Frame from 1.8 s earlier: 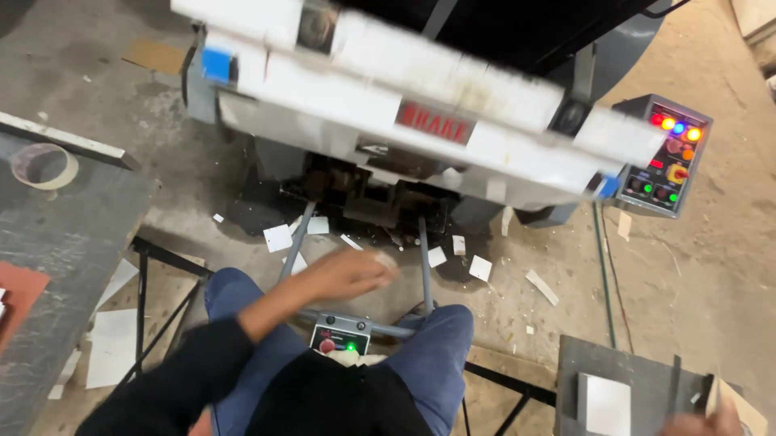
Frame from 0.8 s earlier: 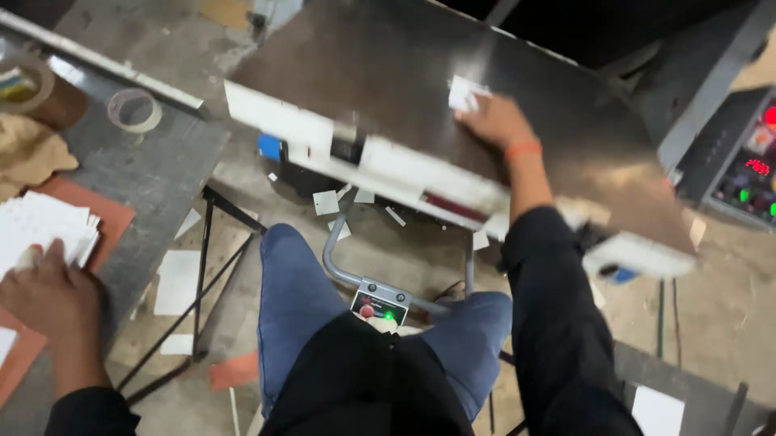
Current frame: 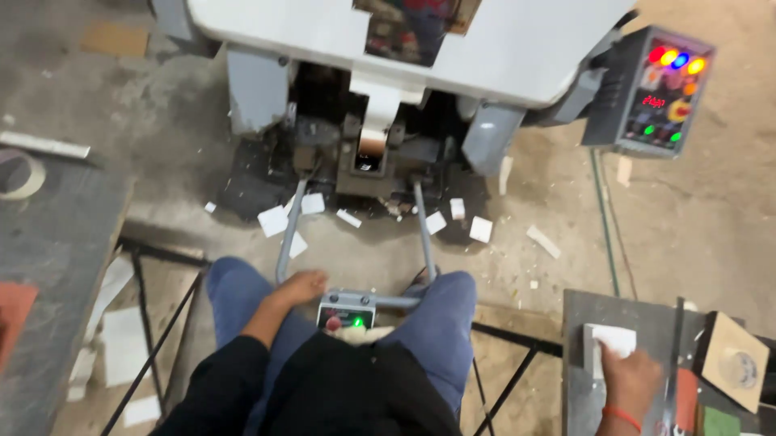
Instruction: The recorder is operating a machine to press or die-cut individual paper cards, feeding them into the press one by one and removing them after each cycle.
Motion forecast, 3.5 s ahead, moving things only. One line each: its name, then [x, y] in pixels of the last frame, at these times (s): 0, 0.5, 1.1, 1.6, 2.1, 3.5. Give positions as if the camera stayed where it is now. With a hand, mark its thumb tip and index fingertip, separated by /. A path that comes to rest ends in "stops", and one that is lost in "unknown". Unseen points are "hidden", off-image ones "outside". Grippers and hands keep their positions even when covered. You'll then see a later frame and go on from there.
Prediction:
white paper card: hidden hidden [397, 135] [72, 256] outside outside
white paper card: [614, 348] [622, 347] [486, 179] [386, 119] hidden [405, 99]
white paper card: hidden hidden [624, 351] [624, 351] hidden [639, 258]
left hand: [329, 287]/[328, 281] [333, 278]/[336, 272] [428, 170]/[419, 140] [88, 291]/[91, 267] [132, 313]/[123, 302] [435, 175]/[429, 174]
right hand: [606, 346]/[615, 346] [607, 360]/[607, 368] [499, 215]/[500, 190] [396, 139]/[389, 124] [439, 207]/[437, 199] [635, 299]/[635, 282]

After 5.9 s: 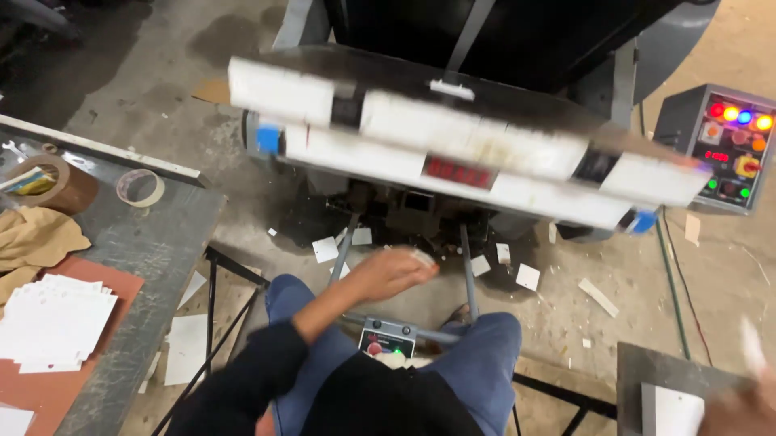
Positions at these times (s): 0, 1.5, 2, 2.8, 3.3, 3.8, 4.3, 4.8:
white paper card: hidden hidden hidden [446, 169] [218, 280] [66, 301] [73, 305] [79, 308]
white paper card: [678, 412] hidden hidden [555, 225] [438, 192] hidden hidden hidden
left hand: [422, 276]/[427, 273] [343, 333]/[346, 328] [363, 317]/[363, 314] [481, 223]/[482, 207] [223, 305]/[223, 289] [140, 314]/[121, 307] [372, 314]/[377, 305] [367, 305]/[368, 302]

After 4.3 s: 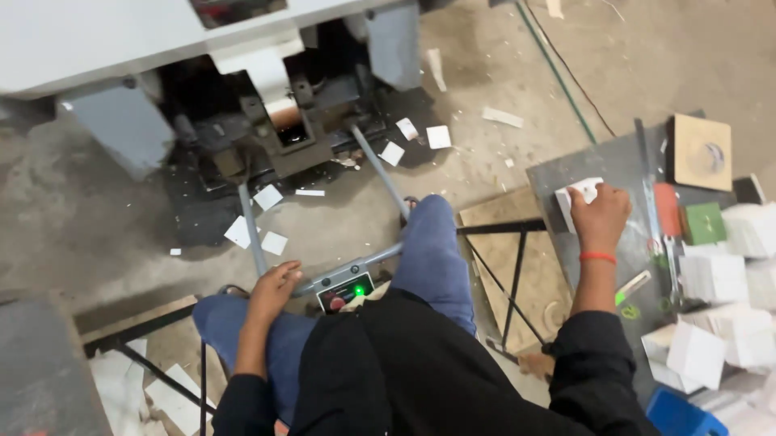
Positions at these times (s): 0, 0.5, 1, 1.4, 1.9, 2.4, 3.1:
white paper card: hidden hidden [214, 96] [253, 247] outside outside outside
white paper card: [583, 197] [596, 199] [493, 98] [233, 165] [72, 74] hidden hidden
left hand: [301, 275]/[301, 263] [296, 267]/[297, 262] [299, 192]/[308, 185] [293, 280]/[280, 246] outside [292, 294]/[293, 278] [288, 277]/[292, 270]
right hand: [573, 189]/[586, 191] [593, 209]/[599, 219] [511, 123]/[505, 109] [290, 172]/[269, 160] [156, 65]/[156, 32] [516, 196]/[518, 200] [586, 223]/[593, 227]

